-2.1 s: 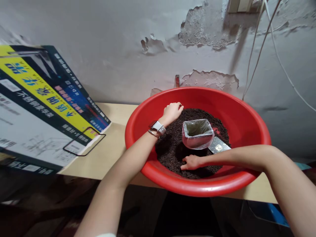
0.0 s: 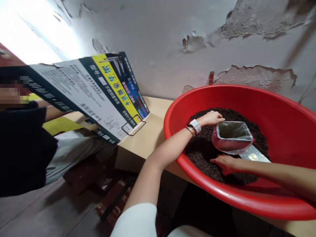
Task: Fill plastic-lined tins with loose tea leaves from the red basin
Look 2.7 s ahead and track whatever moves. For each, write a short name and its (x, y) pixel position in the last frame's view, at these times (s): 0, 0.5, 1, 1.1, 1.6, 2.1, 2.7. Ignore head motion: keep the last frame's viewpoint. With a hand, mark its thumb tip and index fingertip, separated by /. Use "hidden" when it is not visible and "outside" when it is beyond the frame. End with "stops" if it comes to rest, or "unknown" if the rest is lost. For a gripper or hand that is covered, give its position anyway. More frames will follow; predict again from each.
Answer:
plastic-lined pink tin: (232, 138) (232, 130) (226, 136) stops
handful of dark tea leaves: (223, 167) (212, 144) (230, 113) (226, 117) hidden hidden hidden
left hand: (223, 120)/(221, 123) (213, 123)/(220, 124) (218, 115)/(217, 118) (217, 113)/(216, 115) (215, 112)/(216, 113) stops
right hand: (225, 174)/(210, 161) (214, 151)/(203, 141) (221, 118)/(220, 116) (219, 121)/(217, 115) (217, 178)/(191, 163) (203, 171)/(186, 152) (223, 171)/(208, 166)

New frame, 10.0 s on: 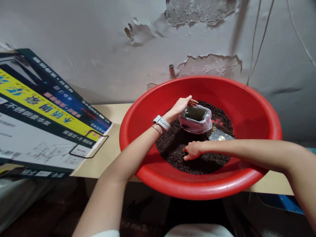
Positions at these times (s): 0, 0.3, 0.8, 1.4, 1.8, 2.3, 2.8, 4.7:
handful of dark tea leaves: hidden hidden hidden hidden (182, 149) (197, 99) (197, 100) hidden
left hand: (194, 95)/(198, 105) (196, 105)/(197, 103) (192, 107)/(192, 95) (193, 103)/(193, 96) (188, 103)/(189, 97) (185, 102)/(187, 102) (183, 101)/(186, 102) (175, 123)/(173, 121)

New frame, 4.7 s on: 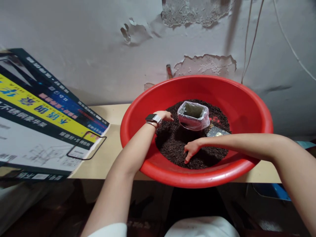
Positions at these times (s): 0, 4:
right hand: (187, 167)/(185, 158) (189, 90)/(191, 91)

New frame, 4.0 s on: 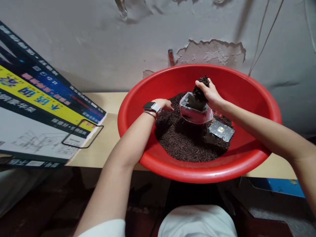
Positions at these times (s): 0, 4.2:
right hand: (194, 79)/(196, 81) (179, 105)/(180, 95)

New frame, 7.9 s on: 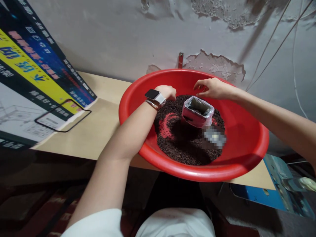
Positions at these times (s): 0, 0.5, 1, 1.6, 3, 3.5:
handful of dark tea leaves: hidden hidden (183, 143) (204, 93) hidden hidden
left hand: (174, 101)/(175, 96) (178, 102)/(179, 97) (178, 102)/(179, 98) (178, 103)/(179, 99) (178, 104)/(180, 101) (183, 106)/(183, 103)
right hand: (194, 96)/(193, 91) (203, 164)/(181, 147) (187, 151)/(176, 139) (200, 97)/(199, 84) (201, 155)/(195, 139) (169, 147)/(173, 136)

